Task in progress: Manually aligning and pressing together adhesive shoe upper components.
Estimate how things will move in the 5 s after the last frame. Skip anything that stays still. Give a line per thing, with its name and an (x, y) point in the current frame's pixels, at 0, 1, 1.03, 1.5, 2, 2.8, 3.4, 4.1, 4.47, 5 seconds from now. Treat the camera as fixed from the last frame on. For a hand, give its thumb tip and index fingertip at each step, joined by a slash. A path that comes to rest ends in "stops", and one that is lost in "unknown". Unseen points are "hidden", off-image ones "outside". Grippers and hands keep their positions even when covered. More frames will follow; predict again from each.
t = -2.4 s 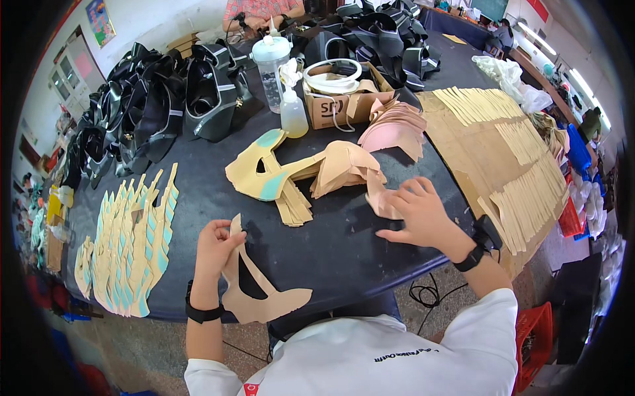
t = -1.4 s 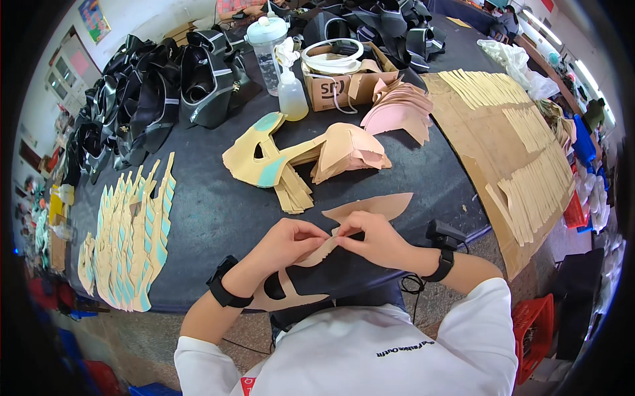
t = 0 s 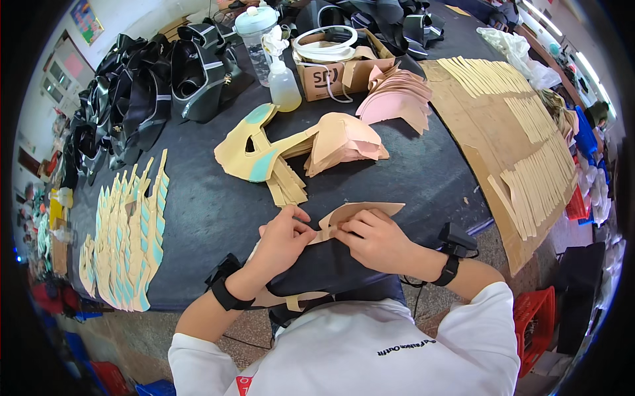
tan shoe upper with teal marks and attached strap: (260, 277) (262, 281) (262, 281) (261, 283) (256, 269) (224, 237) (249, 160) (238, 161) stops
pinkish-tan heel lining piece: (363, 209) (355, 209) (355, 209) (357, 210) (361, 209) (353, 210) (345, 136) stops
left hand: (312, 235)/(303, 222) (309, 234)/(300, 217) (309, 234)/(300, 216) (311, 235)/(302, 217) (269, 308)/(274, 295) (220, 211)/(235, 203) (245, 136)/(242, 123) (228, 263)/(217, 243) (216, 265)/(204, 252) (174, 254)/(170, 246)
right hand: (354, 245)/(339, 233) (351, 247)/(335, 229) (350, 247)/(334, 230) (351, 255)/(332, 242) (300, 306)/(289, 299) (352, 205)/(356, 198) (335, 108)/(334, 110) (370, 251)/(362, 233) (357, 247)/(354, 242) (356, 252)/(355, 248)

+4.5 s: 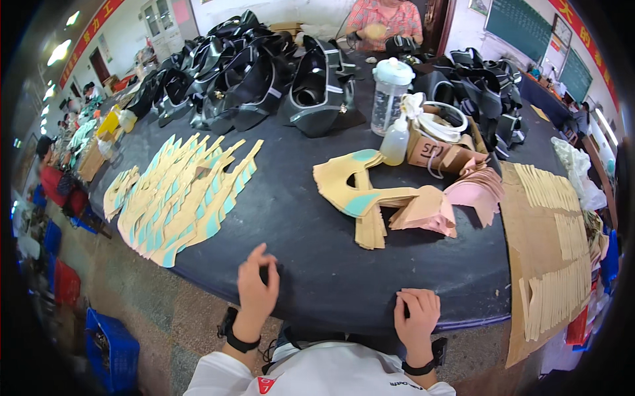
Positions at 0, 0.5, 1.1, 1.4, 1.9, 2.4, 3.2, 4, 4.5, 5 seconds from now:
curved tan shoe upper with teal marks: (217, 203) (217, 211) (358, 302) (364, 317) (377, 319) (377, 319) (354, 320) (351, 320) (352, 321) (260, 289)
narrow tan strap strip: hidden hidden hidden hidden (523, 311) (376, 318) (355, 289) (352, 288) (329, 278) (299, 278)
left hand: (269, 266)/(265, 250) (229, 237)/(230, 228) (327, 297)/(336, 290) (320, 296)/(327, 295) (305, 296)/(306, 274) (390, 296)/(393, 289) (358, 290)/(353, 292) (357, 290)/(351, 291) (327, 324)/(342, 311) (243, 278)/(256, 276)
right hand: (400, 300)/(401, 295) (399, 304)/(401, 300) (389, 335)/(406, 298) (385, 348)/(389, 335) (519, 295)/(519, 297) (394, 310)/(393, 305) (387, 312)/(383, 299) (379, 313)/(375, 299) (417, 239)/(415, 232) (457, 206)/(457, 204)

